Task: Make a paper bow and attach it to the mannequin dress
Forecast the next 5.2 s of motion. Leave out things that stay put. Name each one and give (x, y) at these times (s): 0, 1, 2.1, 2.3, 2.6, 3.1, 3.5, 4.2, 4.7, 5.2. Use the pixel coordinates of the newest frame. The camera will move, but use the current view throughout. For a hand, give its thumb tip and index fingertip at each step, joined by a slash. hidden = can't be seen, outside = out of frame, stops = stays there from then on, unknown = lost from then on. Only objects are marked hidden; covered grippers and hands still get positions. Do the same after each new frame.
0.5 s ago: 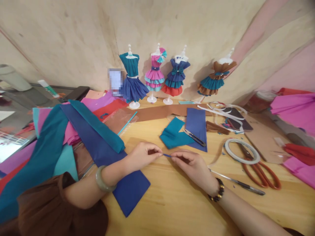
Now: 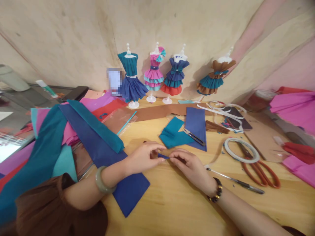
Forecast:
small navy blue paper bow: (164, 157) (165, 158) (164, 156) (164, 156) (163, 156) (167, 153) (168, 151) (171, 150) (171, 150) (171, 147)
left hand: (165, 160)/(167, 151) (162, 159)/(165, 161) (166, 134)/(169, 131) (164, 132)/(166, 133) (164, 130)/(166, 133) (165, 143)/(168, 144) (166, 146)/(173, 144) (168, 150)/(175, 144) (173, 153)/(178, 144) (166, 148)/(175, 139)
right hand: (171, 157)/(169, 161) (167, 159)/(165, 162) (168, 157)/(164, 159) (168, 157)/(164, 159) (168, 157)/(163, 160) (172, 154)/(167, 155) (172, 153)/(167, 152) (174, 152)/(173, 153) (175, 152)/(173, 153) (178, 149)/(176, 150)

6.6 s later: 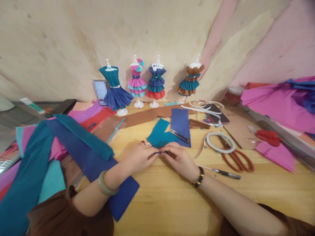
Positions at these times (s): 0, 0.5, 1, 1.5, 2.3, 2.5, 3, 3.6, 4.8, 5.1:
small navy blue paper bow: (159, 153) (159, 152) (158, 152) (159, 152) (160, 153) (154, 146) (151, 143) (146, 138) (146, 135) (147, 135)
roll of white double-sided tape: (220, 142) (220, 142) (220, 142) (220, 142) (220, 142) (220, 142) (220, 142) (220, 142) (215, 139) (220, 134)
left hand: (157, 153)/(160, 154) (158, 153)/(162, 154) (160, 155)/(161, 153) (156, 152)/(158, 154) (156, 154)/(158, 156) (152, 147)/(155, 148) (148, 145)/(150, 145) (147, 139)/(147, 141) (147, 137)/(147, 139) (148, 137)/(148, 138)
right hand: (162, 152)/(159, 153) (162, 153)/(158, 150) (162, 153)/(158, 153) (161, 155)/(158, 148) (162, 155)/(158, 154) (163, 153)/(160, 141) (164, 154)/(159, 143) (160, 174)/(154, 160) (216, 146)/(213, 142) (219, 142)/(220, 145)

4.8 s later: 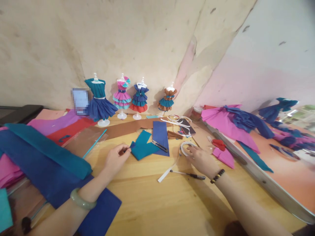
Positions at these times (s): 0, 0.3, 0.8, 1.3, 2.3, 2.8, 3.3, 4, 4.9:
small navy blue paper bow: (130, 147) (131, 147) (134, 146) (124, 138) (121, 138) stops
roll of white double-sided tape: (188, 149) (191, 144) (150, 144) (126, 138) stops
left hand: (131, 150)/(131, 151) (132, 150)/(132, 150) (133, 149)/(132, 149) (125, 140)/(123, 140) (121, 139)/(121, 139) stops
right hand: (189, 154)/(186, 151) (190, 151)/(192, 153) (158, 156)/(157, 158) (147, 147)/(145, 139) (150, 153)/(150, 156) (136, 154)/(134, 155) (148, 145)/(147, 148) (188, 129)/(189, 129) (155, 164)/(150, 163)

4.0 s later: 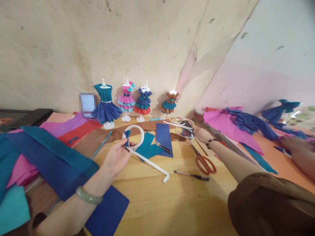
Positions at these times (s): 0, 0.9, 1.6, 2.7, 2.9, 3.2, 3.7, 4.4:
small navy blue paper bow: (127, 137) (127, 137) (116, 133) (126, 135) (129, 133) (131, 136) (137, 141) (137, 140)
roll of white double-sided tape: (133, 137) (132, 138) (120, 133) (118, 136) stops
left hand: (126, 141)/(127, 140) (126, 140)/(127, 139) (116, 135)/(116, 133) (127, 138)/(126, 140) (129, 138)/(128, 141) (130, 140)/(130, 143) (133, 145)/(133, 149) (138, 143)/(134, 148)
right hand: (190, 131)/(192, 131) (159, 165)/(155, 164) (153, 159)/(150, 167) (145, 178)/(139, 170) (136, 166)/(133, 164) (130, 160)/(128, 163) (137, 154)/(135, 157) (140, 149)/(137, 147)

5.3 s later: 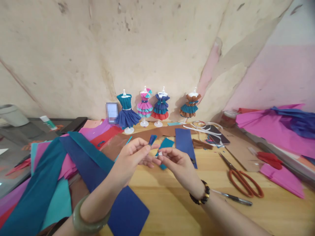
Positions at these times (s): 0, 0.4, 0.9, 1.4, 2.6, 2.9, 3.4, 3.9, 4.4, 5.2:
small navy blue paper bow: (152, 141) (155, 145) (159, 150) (160, 155) (163, 152) (163, 152) (161, 153) (162, 153) (155, 149) (159, 154)
left hand: (153, 145)/(149, 149) (154, 150)/(155, 150) (156, 154)/(159, 155) (158, 157)/(163, 156) (158, 157)/(162, 163) (158, 157)/(162, 163) (161, 160)/(164, 162) (158, 156)/(162, 161) (151, 153)/(155, 158) (155, 157)/(159, 163)
right hand: (159, 157)/(158, 155) (159, 160)/(156, 162) (161, 160)/(158, 161) (163, 158)/(161, 161) (163, 156)/(164, 157) (163, 155)/(164, 156) (164, 154)/(164, 157) (164, 154)/(165, 156) (159, 163)/(159, 166) (157, 164)/(160, 155)

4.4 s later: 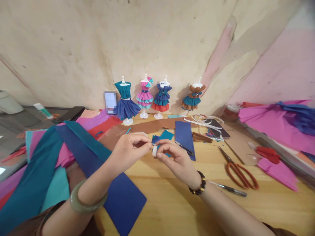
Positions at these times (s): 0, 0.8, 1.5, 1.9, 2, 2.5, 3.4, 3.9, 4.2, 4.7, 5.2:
small navy blue paper bow: (155, 140) (158, 145) (155, 142) (156, 143) (155, 142) (157, 144) (151, 138) (154, 140) (154, 141) (158, 147) (149, 135)
left hand: (150, 144)/(153, 149) (154, 148)/(157, 154) (153, 145)/(154, 148) (154, 146)/(153, 149) (154, 146)/(151, 149) (154, 148)/(153, 150) (149, 142)/(150, 143) (151, 145)/(153, 147) (151, 145)/(152, 147) (155, 149)/(155, 155) (149, 141)/(149, 144)
right hand: (158, 154)/(157, 157) (156, 155)/(159, 147) (160, 158)/(157, 136) (156, 161)/(154, 137) (155, 162)/(154, 135) (156, 152)/(155, 152) (157, 153)/(149, 153) (156, 155)/(155, 156) (155, 153)/(155, 155) (155, 151)/(157, 154) (156, 151)/(157, 152)

